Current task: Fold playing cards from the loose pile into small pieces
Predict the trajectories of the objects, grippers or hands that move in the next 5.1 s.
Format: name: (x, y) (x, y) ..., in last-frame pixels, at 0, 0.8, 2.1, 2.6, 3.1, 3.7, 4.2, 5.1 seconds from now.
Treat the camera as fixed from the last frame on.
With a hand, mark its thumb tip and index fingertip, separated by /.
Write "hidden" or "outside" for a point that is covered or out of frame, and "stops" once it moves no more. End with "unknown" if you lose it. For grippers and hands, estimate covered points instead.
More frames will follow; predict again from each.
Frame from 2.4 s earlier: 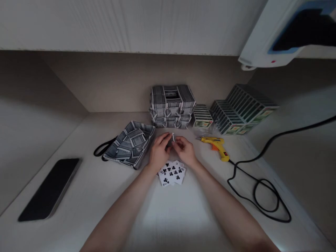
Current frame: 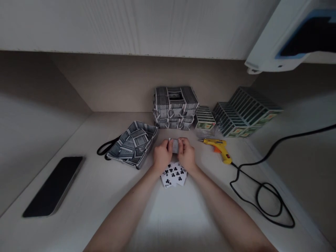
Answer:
folded playing card piece: (175, 146) (182, 143) hidden hidden hidden hidden hidden hidden
seven of clubs playing card: (178, 174) (178, 174) (179, 178) (178, 167) (178, 142) (181, 138) stops
clubs playing card: hidden hidden hidden hidden (178, 168) (181, 163) (180, 161) (179, 155)
left hand: (172, 142)/(171, 146) (179, 139)/(173, 151) (167, 183)/(175, 167) (170, 163)/(171, 159) (170, 144)/(171, 134) (176, 173)/(174, 158) (174, 164)/(175, 155) (179, 153)/(176, 158)
right hand: (179, 141)/(177, 142) (187, 136)/(184, 144) (182, 140)/(179, 138) (181, 140)/(178, 139) (178, 142)/(180, 143) (182, 139)/(186, 134) stops

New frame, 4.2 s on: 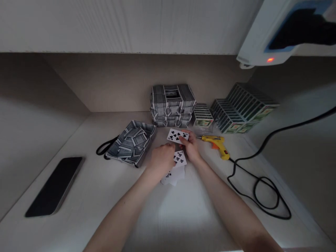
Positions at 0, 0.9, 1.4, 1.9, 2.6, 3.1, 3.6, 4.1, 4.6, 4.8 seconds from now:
clubs playing card: (178, 158) (178, 152) (175, 142) (172, 138) (174, 140) stops
left hand: (172, 162)/(173, 153) (177, 150)/(175, 155) (172, 140)/(169, 139) (167, 137)/(169, 138) (169, 137)/(170, 138) (169, 137)/(170, 139) (168, 137)/(169, 140) (167, 136)/(168, 137) (169, 137)/(169, 136) (170, 138)/(171, 135)
right hand: (180, 137)/(183, 132) (182, 136)/(182, 132) (182, 134)/(181, 132) (177, 137)/(180, 136) (178, 137)/(177, 139) stops

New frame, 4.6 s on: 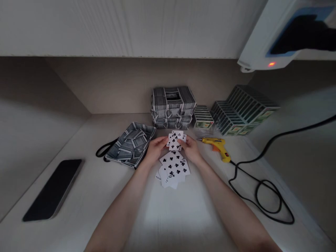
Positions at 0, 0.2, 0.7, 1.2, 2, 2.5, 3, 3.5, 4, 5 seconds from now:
left hand: (169, 140)/(170, 138) (170, 140)/(171, 137) (173, 143)/(173, 141) (174, 142)/(170, 141) (170, 138)/(169, 144) (168, 137)/(167, 147) (169, 137)/(166, 149) (173, 139)/(171, 147) (173, 139)/(173, 146) (168, 138)/(170, 143)
right hand: (179, 140)/(178, 138) (178, 140)/(177, 139) (177, 141)/(177, 140) (177, 142)/(176, 143) (174, 143)/(176, 147) (173, 144)/(176, 149) (175, 145)/(176, 147) (178, 139)/(178, 142) stops

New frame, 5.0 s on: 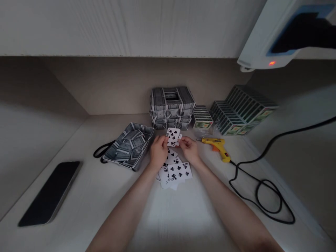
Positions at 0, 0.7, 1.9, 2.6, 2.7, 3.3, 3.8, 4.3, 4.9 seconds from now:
seven of clubs playing card: (174, 137) (181, 139) (183, 139) (176, 136) (176, 136) (175, 136) (174, 137) (176, 141) (176, 142)
clubs playing card: (173, 137) (180, 139) (183, 139) (175, 137) (175, 137) (175, 137) (173, 137) hidden hidden
left hand: (168, 139)/(169, 143) (177, 147)/(178, 145) (178, 150)/(179, 148) (171, 142)/(171, 145) (171, 142)/(172, 145) (172, 143)/(172, 146) (172, 140)/(172, 146) (177, 142)/(174, 150) (175, 142)/(172, 136)

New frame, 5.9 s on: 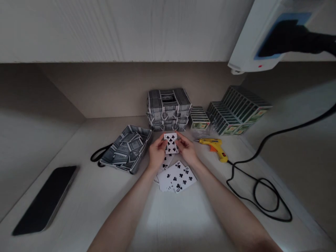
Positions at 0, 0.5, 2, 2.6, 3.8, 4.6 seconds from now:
left hand: (168, 141)/(165, 134) (168, 141)/(165, 135) (168, 141)/(166, 133) (168, 141)/(165, 132) (168, 142)/(167, 141) (166, 142)/(166, 142)
right hand: (176, 141)/(175, 132) (176, 141)/(175, 132) (176, 141)/(174, 134) (175, 141)/(174, 133) (176, 142)/(173, 137) (174, 141)/(173, 147)

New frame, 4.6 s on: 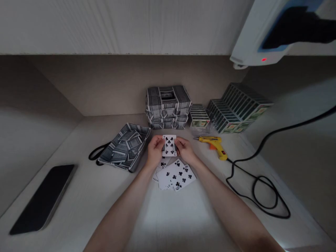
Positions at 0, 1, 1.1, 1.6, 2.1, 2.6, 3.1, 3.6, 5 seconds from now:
right hand: (174, 140)/(172, 146) (174, 140)/(171, 138) (174, 140)/(171, 138) (174, 142)/(173, 140) (174, 142)/(172, 139) (175, 143)/(174, 141) (176, 143)/(174, 140) (171, 140)/(174, 146) (173, 139)/(175, 149)

